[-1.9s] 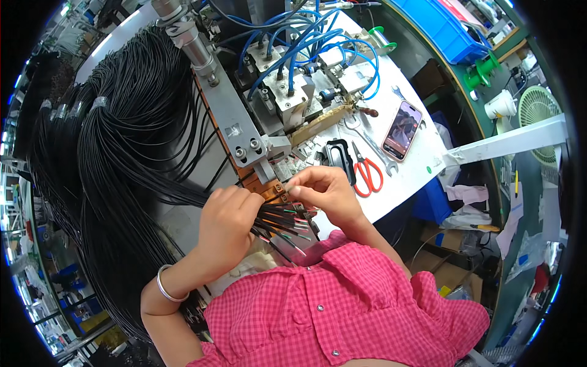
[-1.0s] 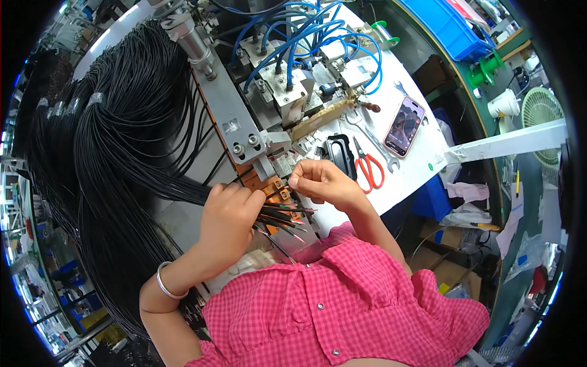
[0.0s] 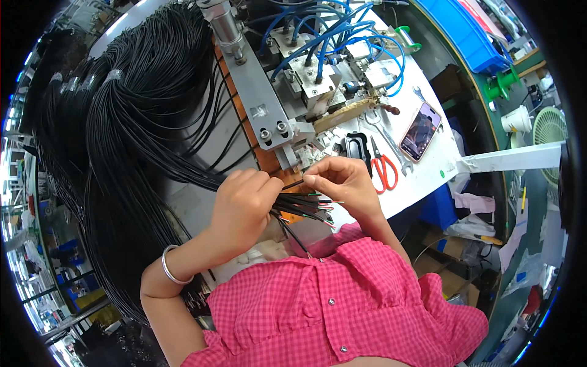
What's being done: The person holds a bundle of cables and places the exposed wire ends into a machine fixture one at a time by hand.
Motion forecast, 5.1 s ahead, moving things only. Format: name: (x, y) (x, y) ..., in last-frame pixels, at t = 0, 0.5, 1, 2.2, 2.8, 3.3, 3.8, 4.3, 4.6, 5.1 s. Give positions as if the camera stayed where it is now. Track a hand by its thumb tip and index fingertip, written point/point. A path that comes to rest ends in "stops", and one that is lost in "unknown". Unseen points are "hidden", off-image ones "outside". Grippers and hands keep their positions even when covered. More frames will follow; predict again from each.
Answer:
right hand: (308, 178)/(307, 175) (309, 188)/(308, 186) (310, 172)/(313, 175) (310, 180)/(308, 179) (310, 174)/(316, 177) (311, 174)/(314, 178) (313, 180)/(311, 175) (311, 189)/(307, 187) (313, 178)/(311, 175) (313, 182)/(314, 181)

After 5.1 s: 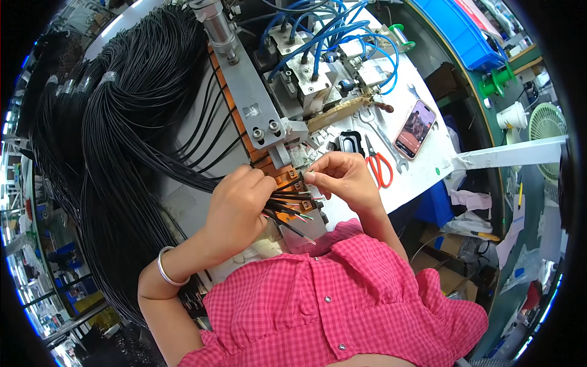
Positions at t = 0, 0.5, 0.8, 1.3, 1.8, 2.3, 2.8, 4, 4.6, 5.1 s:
bundle of black cables: (198, 182) (197, 186) (197, 181) (198, 183) (198, 184) (199, 183) (200, 184) (199, 188) (181, 172) (194, 177)
left hand: (260, 205)/(269, 193) (258, 205)/(265, 197) (259, 202)/(266, 197) (255, 203)/(271, 186) (256, 206)/(269, 189) (259, 206)/(267, 194) (264, 205)/(277, 194) (261, 204)/(266, 202) (249, 194)/(249, 192) (254, 202)/(268, 184)
right hand: (307, 180)/(308, 180) (303, 171)/(307, 178) (305, 168)/(309, 177) (308, 176)/(309, 174) (304, 177)/(303, 176) (302, 192)/(298, 188) (306, 173)/(311, 177) (303, 167)/(307, 178) (386, 335)/(383, 346) (312, 169)/(309, 165)

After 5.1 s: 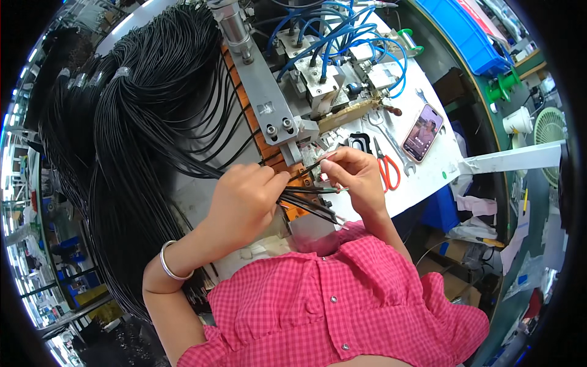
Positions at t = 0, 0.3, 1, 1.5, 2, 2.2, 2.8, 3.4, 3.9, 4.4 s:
left hand: (263, 198)/(278, 181) (264, 200)/(269, 192) (269, 205)/(280, 196) (262, 204)/(275, 195) (264, 203)/(276, 196) (264, 201)/(277, 190) (266, 199)/(282, 183) (271, 201)/(285, 191) (273, 195)/(281, 189) (272, 198)/(279, 193)
right hand: (320, 167)/(318, 163) (316, 171)/(315, 168) (319, 175)/(319, 176) (313, 170)/(319, 178) (314, 169)/(319, 177) (314, 170)/(316, 174) (316, 173)/(314, 169) (315, 182)/(317, 178) (314, 168)/(319, 173) (313, 168)/(318, 175)

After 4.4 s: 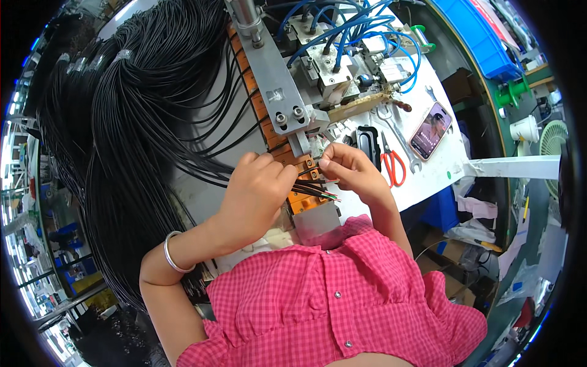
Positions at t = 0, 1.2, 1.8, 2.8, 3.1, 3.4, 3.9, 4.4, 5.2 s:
bundle of black cables: (213, 169) (196, 169) (207, 164) (208, 160) (211, 161) stops
left hand: (276, 190)/(284, 184) (259, 198)/(255, 193) (275, 186)/(285, 173) (271, 188)/(281, 180) (271, 189)/(282, 181) (276, 192)/(287, 184) (276, 183)/(288, 175) (276, 189)/(287, 179) (271, 190)/(283, 181)
right hand: (321, 160)/(326, 168) (524, 209)/(524, 173) (392, 331)/(384, 342) (325, 172)/(319, 168) (322, 174)/(319, 169) (324, 167)/(325, 169) (323, 159)/(327, 163) (323, 163)/(326, 167) (325, 176)/(324, 172)

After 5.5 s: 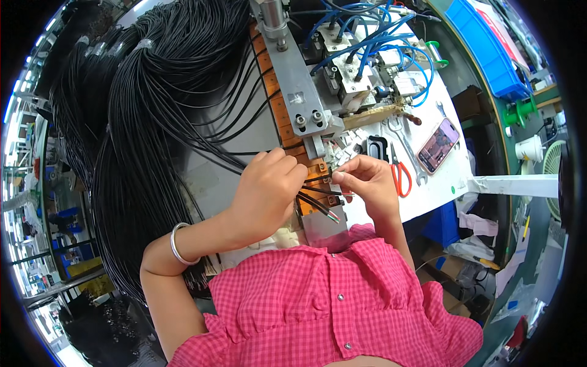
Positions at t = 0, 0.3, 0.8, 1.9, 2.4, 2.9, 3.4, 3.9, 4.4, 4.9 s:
bundle of black cables: (229, 160) (230, 160) (229, 162) (228, 162) (231, 165) (226, 172) (225, 170) (219, 167) (222, 164) (226, 164)
left hand: (288, 189)/(293, 187) (290, 189)/(296, 187) (288, 190)/(295, 186) (285, 189)/(297, 182) (290, 195)/(300, 189) (286, 190)/(293, 186) (301, 189)/(295, 185) (291, 186)/(291, 184) (289, 189)/(293, 186) (299, 183)/(302, 180)
right hand: (336, 174)/(336, 174) (336, 168)/(339, 173) (334, 167)/(337, 172) (335, 187)/(331, 185) (336, 173)/(340, 174) (333, 167)/(336, 172) (336, 169)/(337, 163) (337, 170)/(334, 167) (334, 176)/(334, 177) (335, 163)/(336, 169)

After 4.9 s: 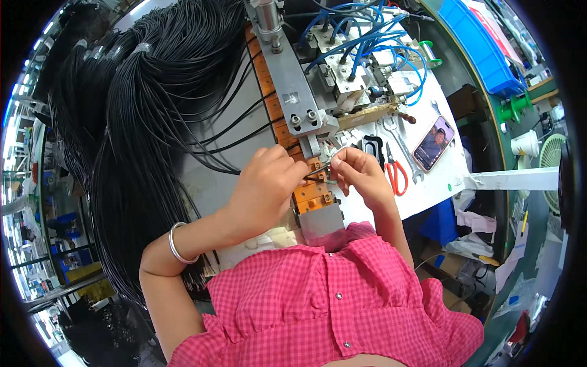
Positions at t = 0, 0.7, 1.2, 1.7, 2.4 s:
left hand: (295, 183)/(297, 181) (296, 186)/(295, 177) (296, 186)/(297, 182) (295, 185)/(298, 180) (282, 186)/(288, 184)
right hand: (331, 163)/(332, 170) (330, 165)/(332, 164) (332, 170)/(331, 169) (330, 180)/(329, 180) (327, 167)/(330, 174)

